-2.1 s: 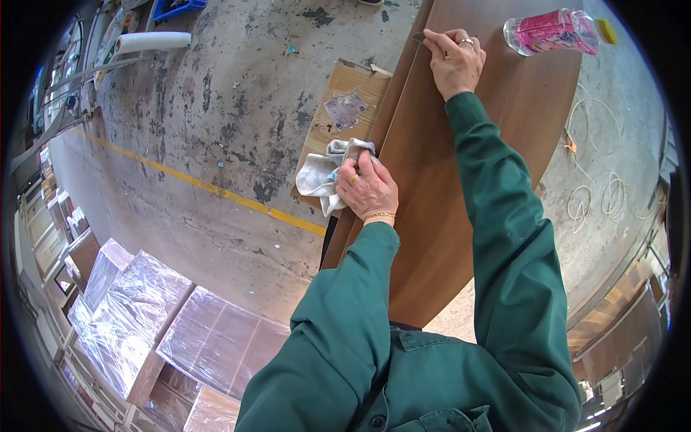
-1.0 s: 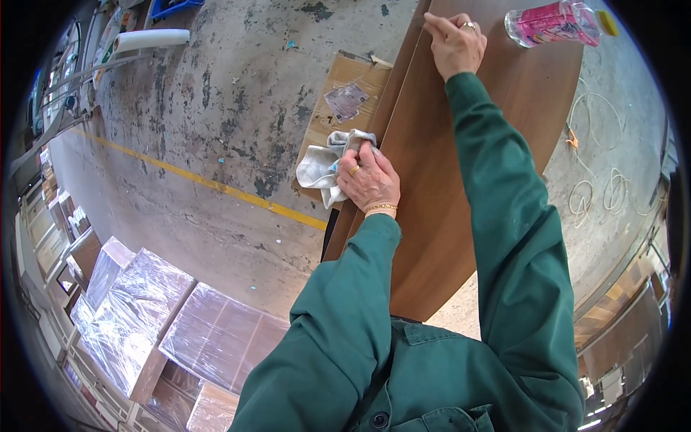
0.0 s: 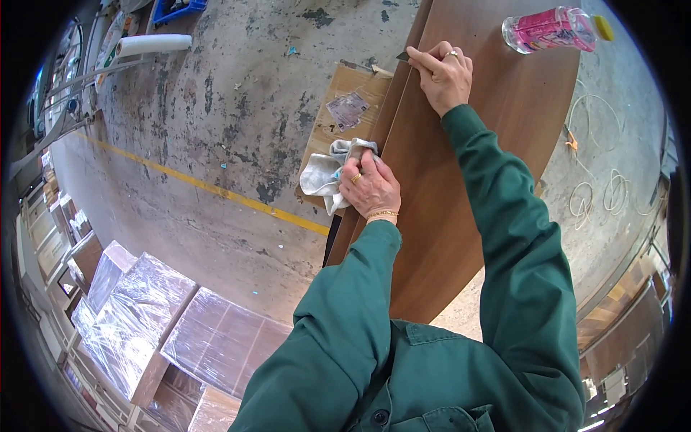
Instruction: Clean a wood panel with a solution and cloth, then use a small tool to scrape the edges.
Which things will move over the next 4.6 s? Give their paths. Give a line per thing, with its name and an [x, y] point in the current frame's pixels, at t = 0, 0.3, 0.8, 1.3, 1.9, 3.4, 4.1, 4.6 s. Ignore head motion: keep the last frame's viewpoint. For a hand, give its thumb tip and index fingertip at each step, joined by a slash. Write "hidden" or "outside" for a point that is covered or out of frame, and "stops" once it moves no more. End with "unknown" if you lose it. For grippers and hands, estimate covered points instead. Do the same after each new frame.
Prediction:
white cleaning cloth: [328, 173] [328, 174] [329, 171] [330, 170] [376, 143] [396, 49] [428, 14] [397, 111]
small metal scraper blade: [403, 56] [399, 63] [419, 32] [511, 78] [560, 145] hidden hidden hidden
left hand: [378, 159]/[369, 150] [377, 159]/[368, 151] [379, 159]/[371, 151] [378, 156]/[369, 148] [382, 162]/[365, 142] [401, 68]/[396, 61] [425, 31]/[418, 26] [282, 302]/[277, 302]
right hand: [421, 54]/[413, 50] [420, 58]/[410, 54] [429, 40]/[422, 32] [504, 89]/[502, 80] [553, 147]/[554, 125] [558, 151]/[560, 130] [558, 146]/[561, 128] [561, 143]/[563, 124]

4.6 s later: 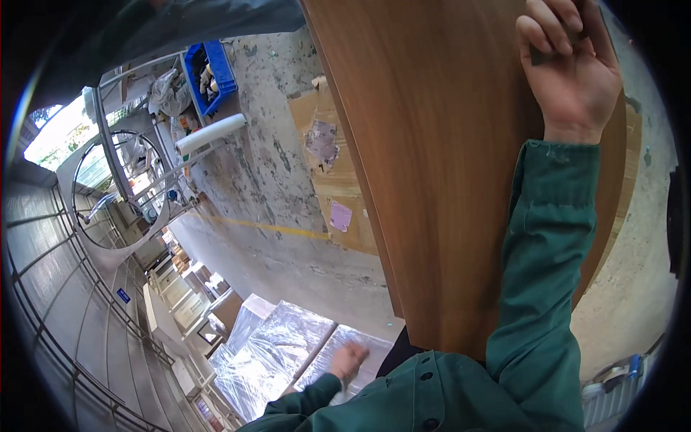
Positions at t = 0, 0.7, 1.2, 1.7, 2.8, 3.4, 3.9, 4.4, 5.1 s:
white cleaning cloth: [352, 118] [400, 279] [401, 269] [414, 274] hidden hidden [615, 106] [630, 86] hidden
left hand: [366, 347]/[365, 346] [447, 280]/[436, 273] [449, 265]/[439, 258] [453, 276]/[458, 262] [559, 342]/[545, 328] [640, 193]/[609, 180] [632, 104]/[612, 113] unknown

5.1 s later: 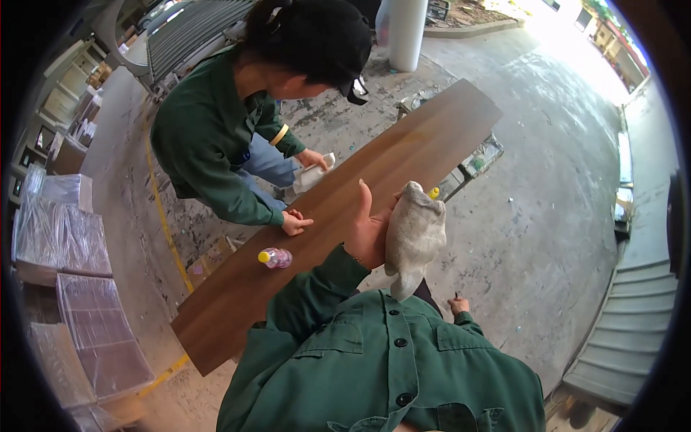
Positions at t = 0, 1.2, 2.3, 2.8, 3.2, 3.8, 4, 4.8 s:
white cleaning cloth: [415, 234] [360, 286] [458, 231] [408, 286] hidden hidden hidden hidden
small metal scraper blade: [457, 296] [484, 250] [468, 215] [458, 213] [445, 178] [434, 188] [417, 201] [387, 276]
left hand: [360, 182]/[421, 189] [353, 273]/[342, 284] [447, 232]/[443, 230] [398, 281]/[392, 286] [391, 373]/[380, 378] [376, 384]/[364, 390] [377, 386]/[365, 393] [386, 381]/[376, 390]
right hand: [447, 300]/[449, 303] [478, 252]/[479, 256] [461, 229]/[467, 229] [461, 215]/[460, 216] [447, 181]/[444, 175] [438, 192]/[435, 183] [424, 209]/[418, 196] [399, 273]/[389, 269]

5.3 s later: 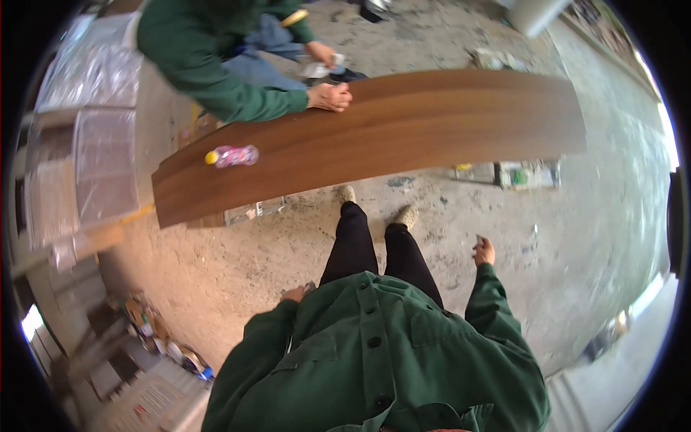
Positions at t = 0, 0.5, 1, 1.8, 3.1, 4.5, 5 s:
white cleaning cloth: [309, 287] [307, 244] [271, 257] [275, 177] [352, 222] [318, 209] [319, 213]
small metal scraper blade: [478, 239] [484, 201] [465, 225] [420, 275] [430, 286] [436, 267] [446, 259]
left hand: [310, 290]/[302, 290] [307, 245]/[297, 243] [251, 249]/[250, 251] [280, 187]/[272, 181] [345, 229]/[354, 218] [327, 214]/[306, 212] [330, 216]/[311, 214]
right hand: [477, 245]/[478, 237] [478, 209]/[477, 204] [445, 226]/[447, 216] [413, 284]/[418, 273] [423, 290]/[422, 292] [426, 268]/[428, 271] [436, 259]/[438, 262]

